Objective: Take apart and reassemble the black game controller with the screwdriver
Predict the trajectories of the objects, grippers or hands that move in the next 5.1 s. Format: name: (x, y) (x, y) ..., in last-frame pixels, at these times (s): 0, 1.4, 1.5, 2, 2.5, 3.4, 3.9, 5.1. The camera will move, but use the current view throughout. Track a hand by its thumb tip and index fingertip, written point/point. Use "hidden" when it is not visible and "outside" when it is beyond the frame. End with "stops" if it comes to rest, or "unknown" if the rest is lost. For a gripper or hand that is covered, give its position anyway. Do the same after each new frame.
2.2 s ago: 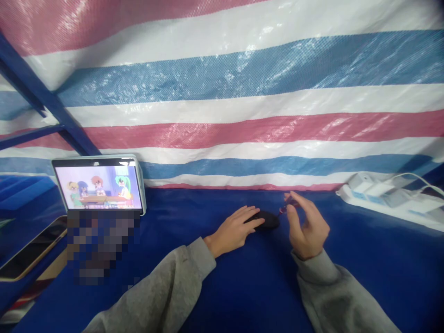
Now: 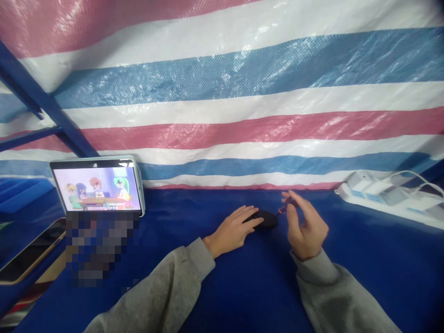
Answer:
black game controller: (262, 219) (263, 219) (262, 219) (262, 219) (262, 219) (263, 218) (262, 218) (253, 216)
small red-handled screwdriver: (282, 209) (283, 209) (283, 209) (285, 208) (283, 206) (278, 208) (283, 207) (263, 245)
left hand: (253, 229)/(263, 220) (253, 229)/(264, 220) (252, 229)/(263, 220) (253, 228)/(264, 220) (252, 228)/(264, 220) (252, 228)/(263, 220) (254, 230)/(263, 218) (244, 212)/(248, 207)
right hand: (290, 207)/(288, 192) (288, 205)/(290, 192) (291, 206)/(290, 191) (290, 206)/(289, 193) (285, 206)/(288, 194) (281, 208)/(285, 198) (286, 206)/(292, 194) (259, 220)/(257, 208)

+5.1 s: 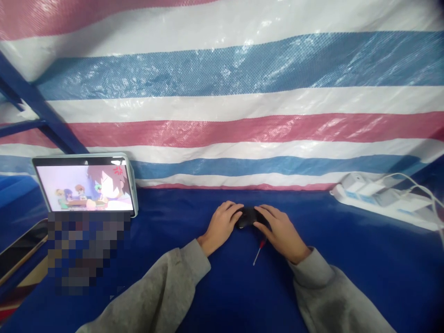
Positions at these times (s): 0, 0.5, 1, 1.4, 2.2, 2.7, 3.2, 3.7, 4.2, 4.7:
left hand: (241, 213)/(245, 207) (241, 219)/(245, 214) (240, 220)/(245, 221) (241, 220)/(244, 222) (242, 220)/(245, 221) (242, 220)/(246, 217) (245, 224)/(249, 216) (245, 225)/(248, 212) (249, 228)/(251, 212) (244, 224)/(251, 212)
right hand: (256, 221)/(254, 209) (256, 224)/(255, 211) (255, 224)/(254, 211) (255, 225)/(255, 212) (255, 224)/(254, 212) (255, 224)/(255, 211) (254, 225)/(255, 212) (258, 225)/(255, 208) (260, 216)/(258, 209) (266, 223)/(264, 218)

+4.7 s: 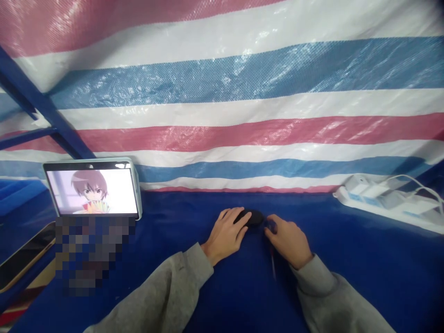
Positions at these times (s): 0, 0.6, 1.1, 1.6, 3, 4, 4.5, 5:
black game controller: (250, 218) (253, 224) (253, 222) (253, 223) (257, 225) stops
small red-handled screwdriver: (271, 245) (278, 214) (271, 206) (269, 211) (277, 207) stops
left hand: (246, 227)/(253, 215) (247, 232)/(257, 220) (248, 231)/(256, 219) (249, 232)/(256, 220) (254, 236)/(258, 223) stops
right hand: (268, 225)/(266, 220) (288, 215)/(286, 205) (278, 202)/(271, 189) (273, 205)/(275, 194) (275, 209)/(284, 192) (278, 210)/(288, 192) (280, 210)/(290, 190) (277, 211)/(286, 192)

